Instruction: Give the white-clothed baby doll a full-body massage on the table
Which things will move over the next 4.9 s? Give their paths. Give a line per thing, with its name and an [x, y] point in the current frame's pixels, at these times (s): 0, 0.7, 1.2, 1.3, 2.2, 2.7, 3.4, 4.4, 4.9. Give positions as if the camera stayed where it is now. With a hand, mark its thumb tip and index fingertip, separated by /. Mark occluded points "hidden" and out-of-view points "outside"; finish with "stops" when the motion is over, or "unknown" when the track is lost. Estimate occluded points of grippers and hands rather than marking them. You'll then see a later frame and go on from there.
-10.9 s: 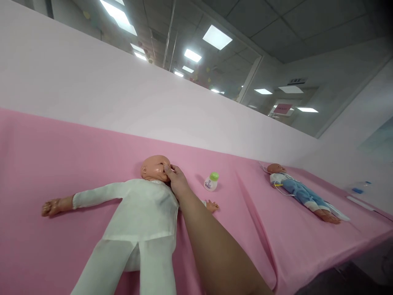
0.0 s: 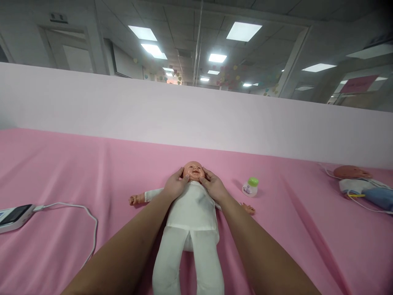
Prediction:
left hand: [187, 173]/[183, 167] [192, 177]/[184, 166] [187, 171]/[183, 166] [192, 175]/[184, 167] [195, 179]/[190, 171] [190, 174]/[188, 170] [186, 172]/[188, 171] [185, 172]/[183, 169] unknown
right hand: [199, 176]/[200, 167] [195, 179]/[201, 166] [200, 174]/[202, 166] [194, 180]/[204, 165] [194, 181]/[204, 165] [202, 173]/[202, 166] [203, 172]/[199, 170] [211, 178]/[206, 172] [246, 189]/[251, 171]

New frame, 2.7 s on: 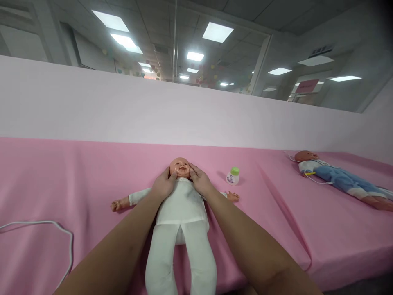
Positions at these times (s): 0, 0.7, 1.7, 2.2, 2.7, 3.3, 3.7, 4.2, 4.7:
right hand: [189, 169]/[188, 163] [190, 168]/[186, 167] [198, 173]/[192, 167] [231, 180]/[233, 163] [232, 178]/[233, 166] [214, 186]/[212, 166] [185, 202]/[184, 177] [176, 221]/[173, 181] [162, 226]/[162, 187]

